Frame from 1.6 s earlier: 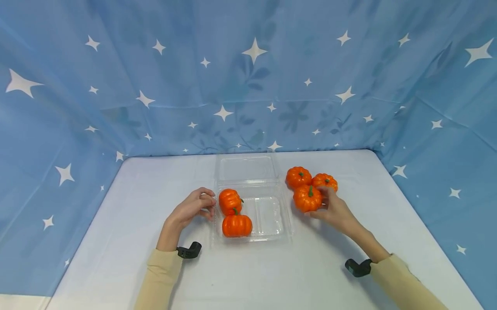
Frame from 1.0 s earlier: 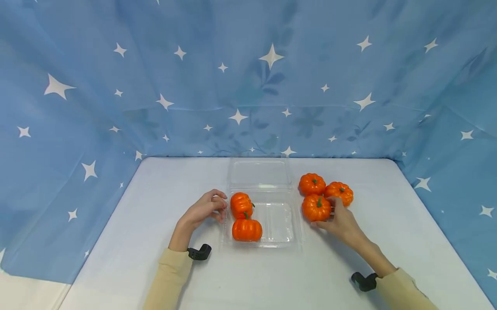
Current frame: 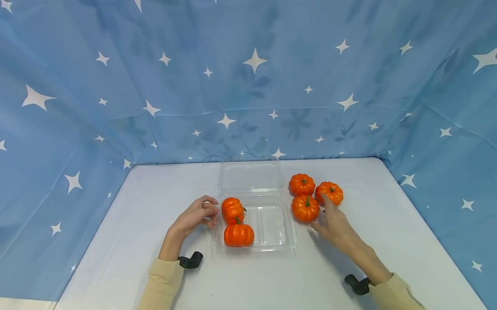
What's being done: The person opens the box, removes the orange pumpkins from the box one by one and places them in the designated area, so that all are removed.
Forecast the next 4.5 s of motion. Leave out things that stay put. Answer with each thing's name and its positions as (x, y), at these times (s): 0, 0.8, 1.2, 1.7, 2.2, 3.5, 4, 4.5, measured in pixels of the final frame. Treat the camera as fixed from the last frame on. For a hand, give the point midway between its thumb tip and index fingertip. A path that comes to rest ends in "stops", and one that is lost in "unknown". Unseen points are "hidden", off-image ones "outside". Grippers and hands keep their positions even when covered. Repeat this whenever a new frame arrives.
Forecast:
small orange pumpkin: (238, 235) (238, 235) (238, 235) (238, 234) (244, 233) (267, 224) (273, 224) (294, 222)
right hand: (319, 209) (271, 208) (251, 219) (242, 233) (249, 231) (273, 224) (282, 225) (304, 226)

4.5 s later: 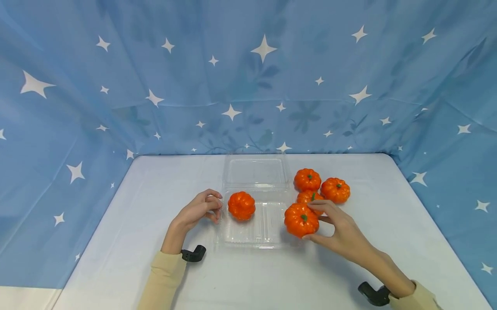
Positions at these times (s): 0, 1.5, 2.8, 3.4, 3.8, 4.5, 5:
small orange pumpkin: (301, 220) (339, 215) (335, 208) stops
right hand: (311, 224) (349, 219) (338, 205) (313, 196) (294, 190) (269, 193) (256, 202)

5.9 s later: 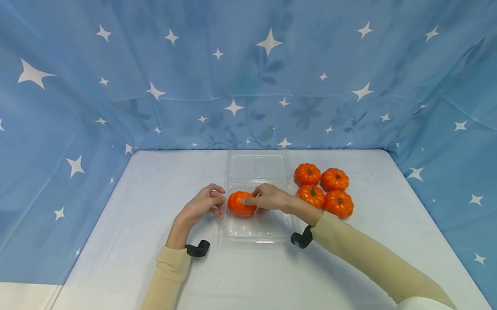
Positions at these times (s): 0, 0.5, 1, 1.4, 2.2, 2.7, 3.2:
small orange pumpkin: (241, 204) (247, 203) (256, 202) (267, 201) (312, 202) (322, 219) (320, 223)
right hand: (252, 202) (255, 202) (264, 201) (277, 202) (326, 211) (336, 225) (332, 231)

